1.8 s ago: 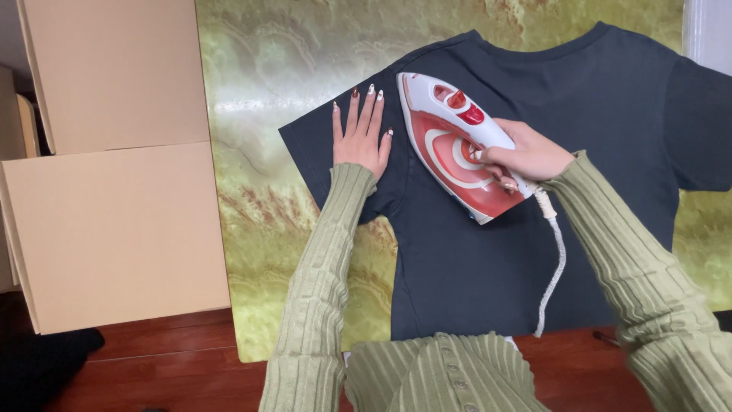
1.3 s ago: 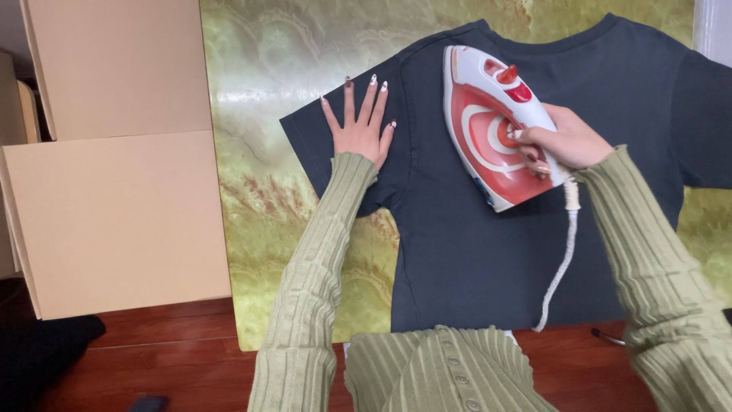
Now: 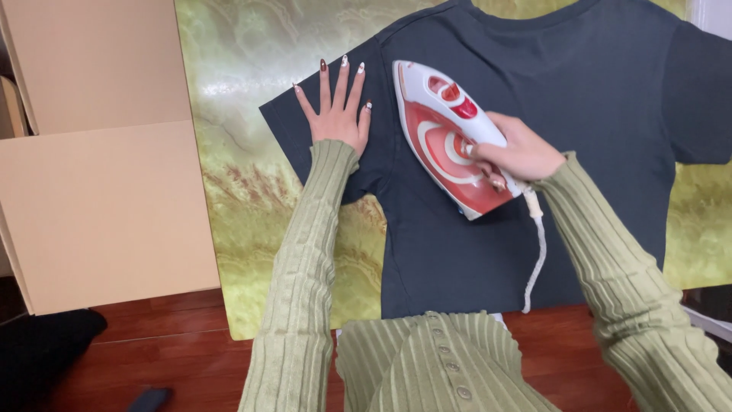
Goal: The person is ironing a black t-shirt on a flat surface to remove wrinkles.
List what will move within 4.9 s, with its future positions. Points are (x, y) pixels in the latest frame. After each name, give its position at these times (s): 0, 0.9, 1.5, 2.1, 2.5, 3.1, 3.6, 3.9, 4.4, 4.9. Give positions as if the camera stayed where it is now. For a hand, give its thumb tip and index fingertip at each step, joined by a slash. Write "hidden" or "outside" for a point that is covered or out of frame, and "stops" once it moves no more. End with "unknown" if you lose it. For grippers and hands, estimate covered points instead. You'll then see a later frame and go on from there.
red and white steam iron: (454, 138) (455, 151) (464, 165) (450, 124) (462, 153) (461, 132) (475, 159) (484, 179) (455, 97) (510, 191)
right hand: (472, 153)/(468, 143) (469, 167)/(473, 159) (480, 185)/(484, 177) (462, 137)/(468, 130) (476, 169)/(481, 161) (474, 145)/(480, 139) (487, 177)/(493, 170) (501, 198)/(505, 191) (465, 103)/(476, 104) (526, 208)/(527, 202)

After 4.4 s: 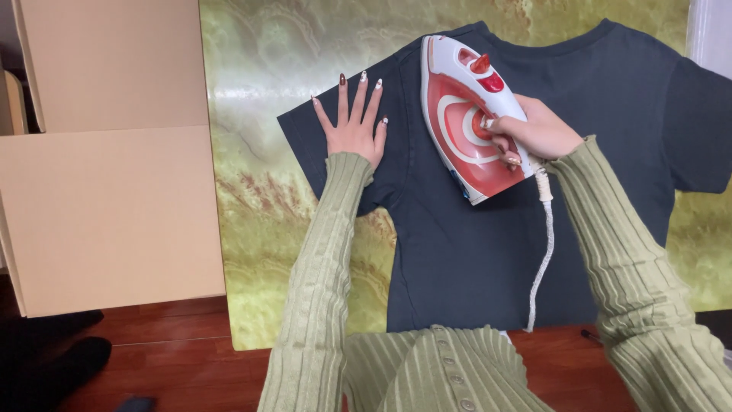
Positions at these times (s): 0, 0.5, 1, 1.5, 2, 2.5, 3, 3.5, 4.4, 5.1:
red and white steam iron: (475, 119) (522, 211) (493, 130) (516, 196) (482, 153) (476, 157) (481, 178) (472, 147) (489, 260) (470, 287)
left hand: (384, 119)/(380, 84) (385, 119)/(381, 84) (385, 119)/(381, 83) (385, 120)/(380, 85) (384, 118)/(381, 82) (385, 119)/(382, 85) (385, 119)/(382, 84) (385, 119)/(381, 84) (392, 121)/(387, 88) (400, 172)/(410, 145)
right hand: (484, 125)/(494, 126) (538, 229)/(538, 223) (505, 137)/(513, 135) (532, 214)/(534, 209) (496, 166)/(502, 160) (490, 169)/(496, 163) (498, 192)/(499, 185) (487, 159)/(486, 151) (518, 286)/(497, 264) (501, 319)/(479, 296)

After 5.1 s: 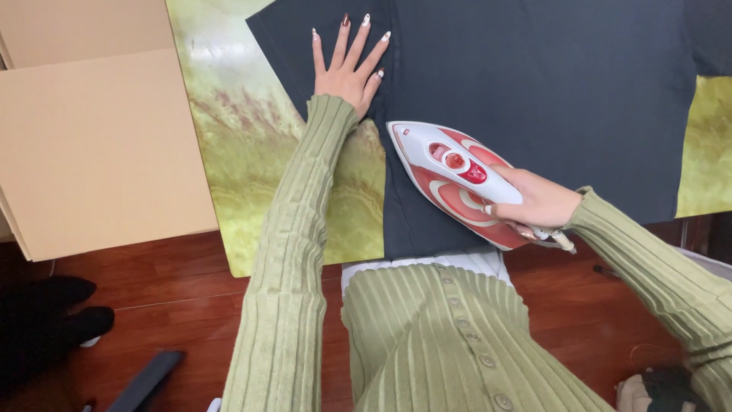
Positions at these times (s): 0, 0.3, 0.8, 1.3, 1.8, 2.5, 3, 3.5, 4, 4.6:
red and white steam iron: (461, 183) (471, 215) (468, 197) (466, 228) (465, 228) (458, 218) (468, 232) (471, 118) (463, 135) (459, 194)
left hand: (381, 70)/(389, 36) (380, 70)/(388, 38) (387, 114)/(401, 96) (385, 129)/(399, 108) (366, 109)/(381, 85) (381, 121)/(396, 111) (365, 102)/(376, 80) (363, 106)/(370, 75) stops
right hand: (495, 211)/(471, 193) (510, 249)/(480, 202) (510, 226)/(480, 194) (494, 265)/(473, 235) (501, 262)/(476, 222) (490, 246)/(468, 227) (502, 266)/(482, 223) (486, 127)/(491, 124) (476, 148)/(484, 141) (484, 219)/(474, 209)

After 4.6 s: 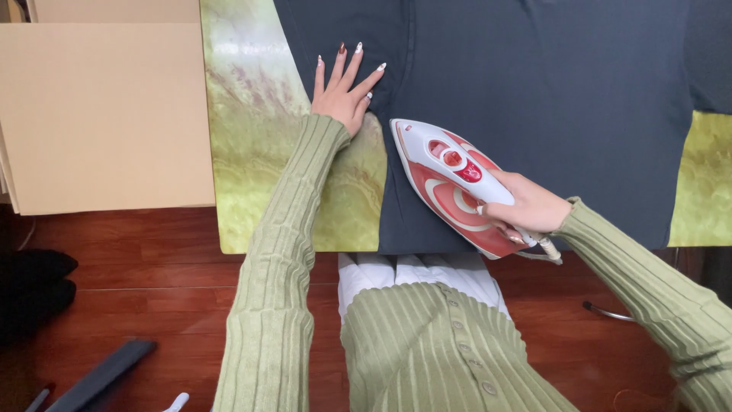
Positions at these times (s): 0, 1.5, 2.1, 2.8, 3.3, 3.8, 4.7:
red and white steam iron: (457, 185) (532, 221) (473, 226) (565, 220) (556, 216) (470, 167) (537, 156)
left hand: (367, 94)/(384, 67) (451, 199)/(452, 161) (422, 179)/(411, 134) (454, 184)/(462, 150) (416, 154)/(402, 112) (425, 136)/(427, 96) (444, 110)/(444, 68)
right hand: (480, 211)/(472, 202) (542, 245)/(542, 244) (481, 263)/(477, 243) (576, 236)/(576, 234) (560, 239)/(554, 229) (459, 188)/(464, 198) (538, 177)/(536, 173)

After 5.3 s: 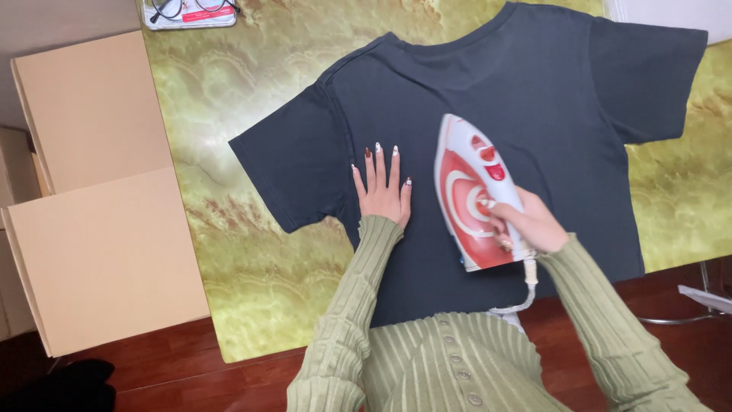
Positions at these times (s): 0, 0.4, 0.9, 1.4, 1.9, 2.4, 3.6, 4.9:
red and white steam iron: (479, 196) (491, 184) (404, 162) (402, 147) (416, 151) (423, 143) (432, 82) (426, 120)
left hand: (410, 182)/(396, 151) (402, 174)/(386, 142) (386, 174)/(357, 143) (387, 175)/(357, 145) (384, 169)/(356, 143) (393, 162)/(370, 134) (379, 88)/(363, 56) (364, 87)/(350, 57)
right hand: (489, 206)/(489, 208) (497, 199)/(499, 200) (415, 176)/(417, 177) (413, 157)/(411, 157) (428, 160)/(429, 162) (434, 151)/(433, 151) (443, 86)/(446, 93) (438, 130)/(438, 131)

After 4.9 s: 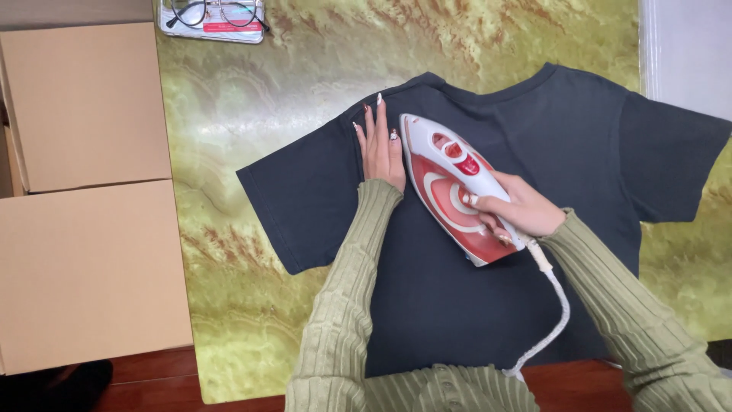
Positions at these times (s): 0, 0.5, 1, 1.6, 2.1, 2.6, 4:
red and white steam iron: (460, 189) (474, 190) (498, 159) (519, 202) (526, 143) (529, 198) (540, 158)
left hand: (394, 135)/(382, 101) (413, 132)/(408, 100) (415, 135)/(408, 101) (415, 136)/(408, 101) (419, 137)/(416, 100) (453, 160)/(464, 128) (427, 104)/(419, 80)
right hand: (472, 203)/(470, 202) (484, 205)/(481, 203) (513, 161)/(513, 173) (534, 215)/(529, 216) (541, 141)/(538, 147) (541, 217)/(539, 216) (553, 166)/(548, 169)

